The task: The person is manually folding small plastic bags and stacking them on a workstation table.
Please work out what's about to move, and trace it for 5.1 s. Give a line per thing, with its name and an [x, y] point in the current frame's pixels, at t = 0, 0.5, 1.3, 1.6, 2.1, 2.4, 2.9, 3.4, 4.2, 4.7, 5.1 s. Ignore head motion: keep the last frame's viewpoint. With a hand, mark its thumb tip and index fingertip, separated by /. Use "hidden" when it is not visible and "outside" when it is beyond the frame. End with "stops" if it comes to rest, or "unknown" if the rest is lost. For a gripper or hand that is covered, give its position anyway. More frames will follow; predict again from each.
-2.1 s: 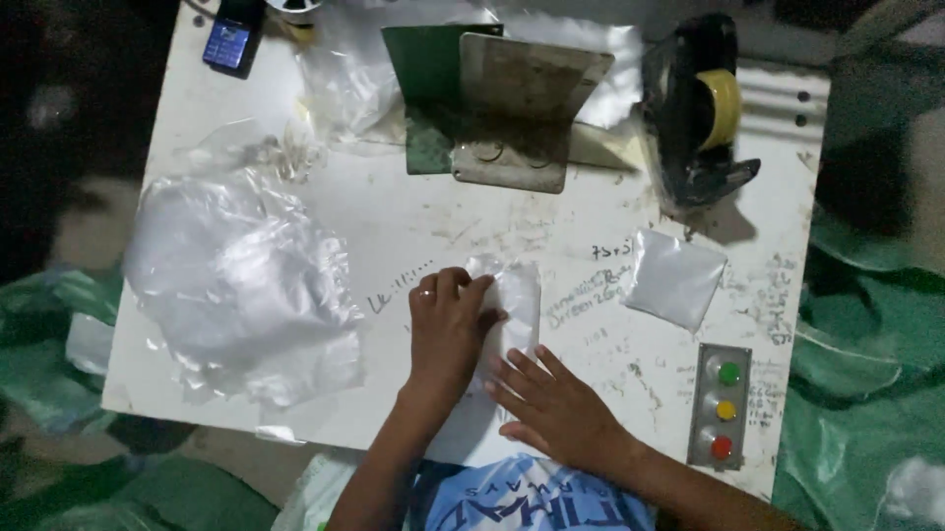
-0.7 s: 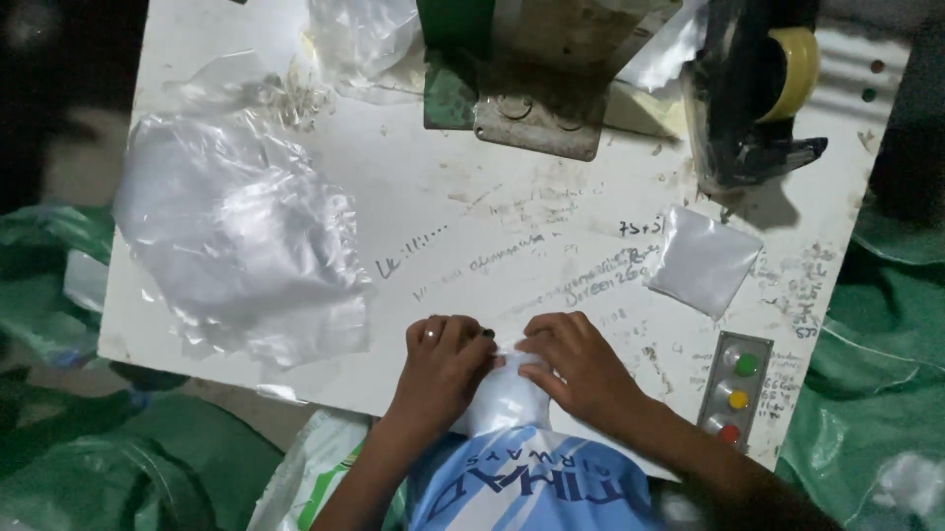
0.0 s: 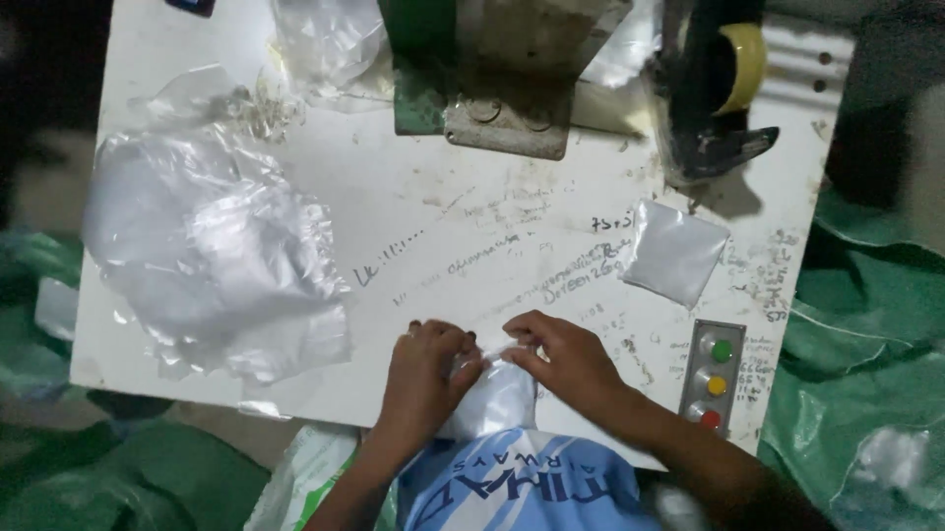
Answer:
folded clear plastic bag packet: [496, 395] [475, 269] [486, 277] [557, 310] [689, 272] [691, 258] stops
bundle of clear plastic bags: [623, 44] [623, 44] [623, 44] [623, 44] [623, 44] [623, 44] outside [797, 59] [525, 439] [513, 399] [537, 406]
bundle of clear plastic bags: [328, 41] [328, 41] [328, 41] [328, 41] [328, 41] [328, 41] outside [412, 148] [459, 245] stops
left hand: [484, 364]/[474, 354] [504, 317]/[493, 314] [526, 326]/[520, 331] [537, 333]/[518, 334] [520, 314]/[510, 299] [441, 219]/[446, 218] outside/[314, 2] [386, 183]/[374, 125] [514, 481]/[498, 488] [509, 429]/[505, 398] [359, 377]/[361, 380]
right hand: [504, 355]/[508, 331] [760, 107]/[759, 148] [540, 298]/[549, 331] [547, 315]/[572, 282] [718, 273]/[730, 278] [652, 252]/[695, 203] outside [802, 83]/[832, 73] [564, 448]/[538, 399] [532, 421]/[531, 399] [535, 403]/[537, 365]

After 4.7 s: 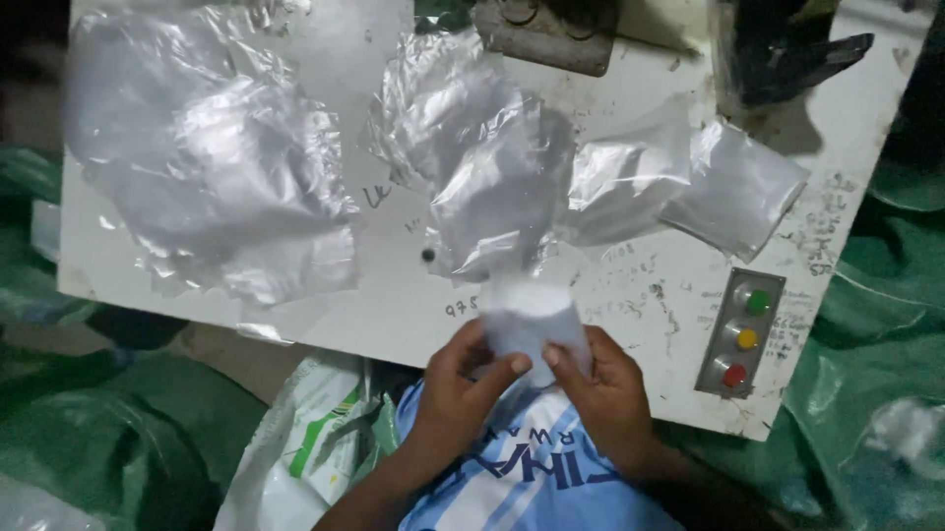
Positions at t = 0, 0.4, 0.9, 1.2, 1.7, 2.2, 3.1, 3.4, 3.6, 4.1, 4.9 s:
bundle of clear plastic bags: [532, 327] [557, 338] [591, 326] [592, 330] [595, 330] [609, 348] [620, 319] [611, 310] [600, 350] [590, 349] [619, 289]
single clear plastic bag: hidden hidden [302, 240] [305, 252] [528, 312] hidden hidden hidden hidden hidden hidden
left hand: [527, 358]/[522, 328] [364, 296]/[367, 298] [296, 241]/[294, 243] [318, 242]/[313, 230] [514, 271]/[514, 293] [612, 316]/[604, 304] [630, 303]/[643, 280] [614, 305]/[607, 292] [611, 325]/[616, 314] [606, 313]/[594, 310] [648, 337]/[648, 336]
right hand: [549, 355]/[547, 335] [554, 336]/[556, 299] [585, 328]/[588, 288] [588, 330]/[588, 308] [597, 324]/[606, 300] [617, 315]/[615, 269] [645, 316]/[645, 294] [582, 381]/[590, 358] [615, 350]/[670, 296] [631, 323]/[627, 315] [876, 82]/[908, 80]

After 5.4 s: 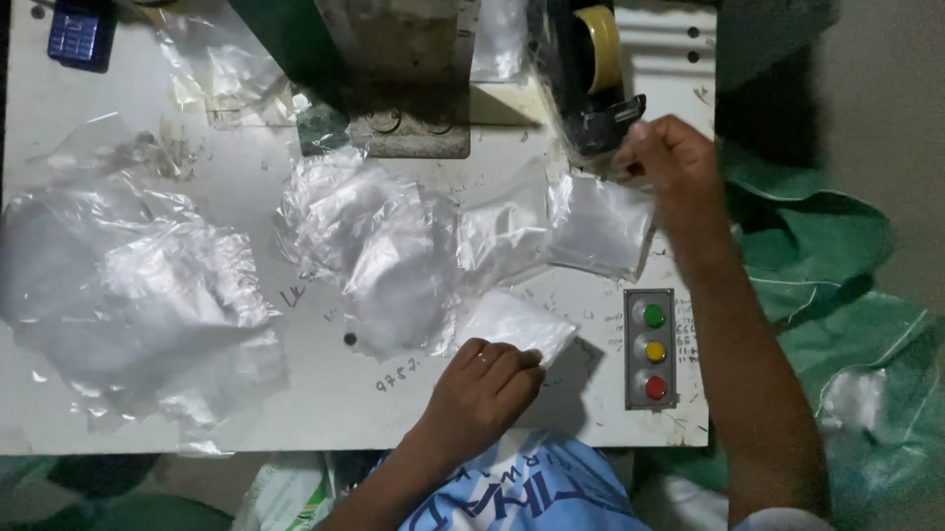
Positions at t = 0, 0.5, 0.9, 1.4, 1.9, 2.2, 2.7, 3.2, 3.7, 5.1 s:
bundle of clear plastic bags: [517, 333] [526, 326] [572, 336] [632, 222] stops
bundle of clear plastic bags: [375, 251] [375, 251] [375, 251] [378, 251] [462, 349] [497, 467] [467, 446] [481, 371] [503, 355] [505, 336]
single clear plastic bag: hidden hidden hidden hidden hidden hidden hidden hidden [232, 360] [445, 338]
left hand: [540, 368]/[534, 376] [551, 366]/[552, 369] [565, 352]/[560, 353] [373, 248]/[267, 226] [400, 396]/[425, 366] [448, 483]/[467, 469] [435, 398]/[410, 457] [434, 397]/[440, 374] [191, 365]/[225, 366] [440, 358]/[430, 339]
right hand: [640, 127]/[628, 154] [638, 281]/[624, 306] [579, 338]/[575, 306] [564, 274]/[579, 247] [558, 248]/[554, 252] [530, 414]/[497, 425] [469, 513]/[463, 424] [458, 392]/[486, 371] [484, 360]/[491, 325] [485, 346]/[499, 319]

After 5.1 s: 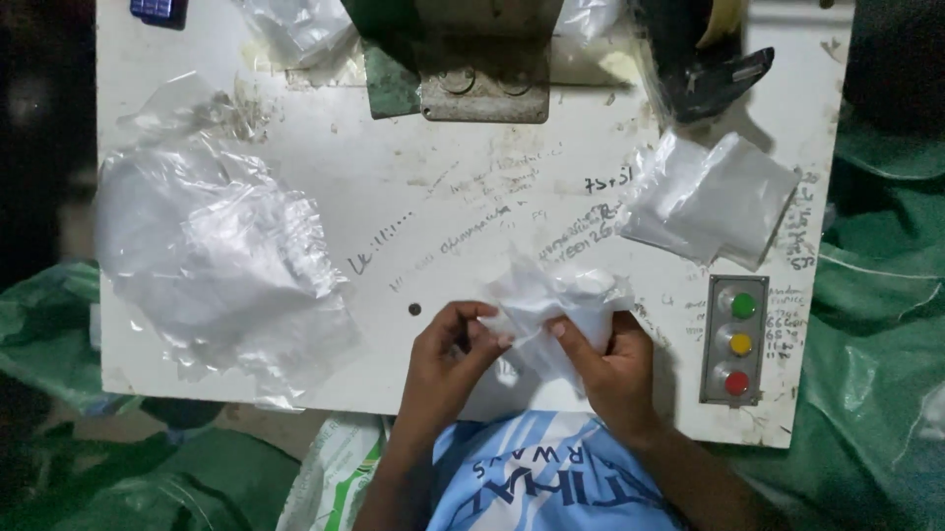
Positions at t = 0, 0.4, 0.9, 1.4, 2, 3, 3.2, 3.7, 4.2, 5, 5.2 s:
bundle of clear plastic bags: [573, 317] [530, 344] [545, 336] [552, 287] [517, 278] [488, 329] [513, 349] [516, 360] [528, 346] [535, 301] [550, 296]
left hand: [509, 338]/[498, 317] [500, 322]/[503, 319] [534, 306]/[526, 303] [549, 320]/[532, 305] [521, 323]/[502, 276] [473, 301]/[464, 290] [489, 327]/[494, 322] [495, 336]/[491, 328] [497, 343]/[477, 351] [542, 332]/[534, 338] [570, 339]/[567, 342]
right hand: [557, 328]/[571, 300] [527, 364]/[531, 358] [552, 326]/[567, 287] [622, 279]/[608, 253] [534, 286]/[534, 276] [504, 394]/[483, 351] [523, 356]/[534, 291] [527, 336]/[538, 329] [650, 192]/[650, 179] [789, 98]/[807, 137] [677, 247]/[669, 274]

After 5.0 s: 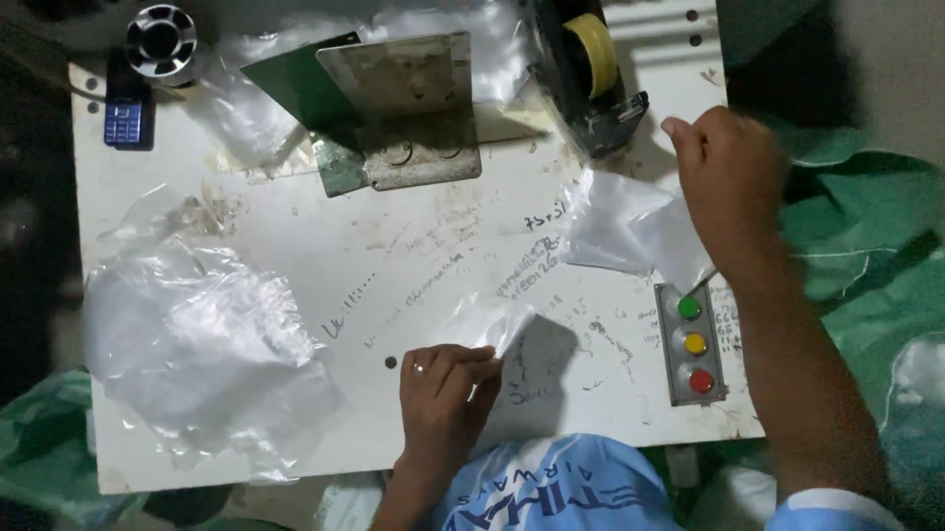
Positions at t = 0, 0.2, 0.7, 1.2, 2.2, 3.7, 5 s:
folded clear plastic bag packet: [613, 221] [613, 221] [613, 221] [613, 221] [593, 316] hidden hidden
bundle of clear plastic bags: [676, 245] [676, 245] [676, 245] [676, 245] [598, 317] hidden hidden
bundle of clear plastic bags: [487, 333] [502, 327] [604, 339] [661, 214] [602, 305] hidden hidden
bundle of clear plastic bags: [248, 115] [248, 115] [248, 115] [248, 115] [248, 115] [248, 115] [141, 66]
bundle of clear plastic bags: [495, 56] [495, 56] [495, 56] [495, 56] [495, 56] [495, 56] outside
left hand: [500, 361]/[490, 367] [526, 363]/[523, 366] [546, 315]/[546, 316] [593, 304]/[594, 262] [568, 344]/[559, 314] [418, 280]/[429, 269] [183, 101]/[180, 102]
right hand: [671, 125]/[693, 154] [598, 266]/[598, 290] [604, 337]/[611, 330] [656, 237]/[675, 207] [598, 308]/[602, 281] [475, 289]/[470, 276] [540, 18]/outside

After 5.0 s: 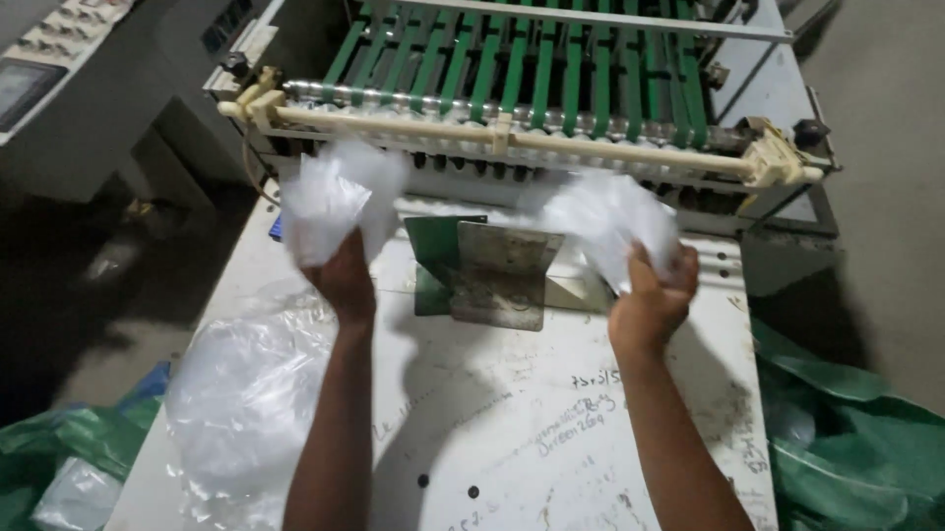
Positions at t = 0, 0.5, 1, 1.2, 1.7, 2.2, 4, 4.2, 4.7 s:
bundle of clear plastic bags: [340, 204] [484, 417] [479, 407] stops
bundle of clear plastic bags: [613, 221] [605, 411] outside outside outside outside [608, 504] [611, 517] [598, 498]
left hand: [360, 232]/[358, 232] [474, 379]/[410, 331] outside outside outside [321, 509]/[317, 522] [593, 521]/[582, 493] outside/[601, 508] [585, 493]/[586, 459]
right hand: [624, 244]/[666, 233] [640, 423]/[649, 389] outside outside outside outside/[550, 516] [647, 510]/[640, 477] [645, 513]/[632, 502] outside

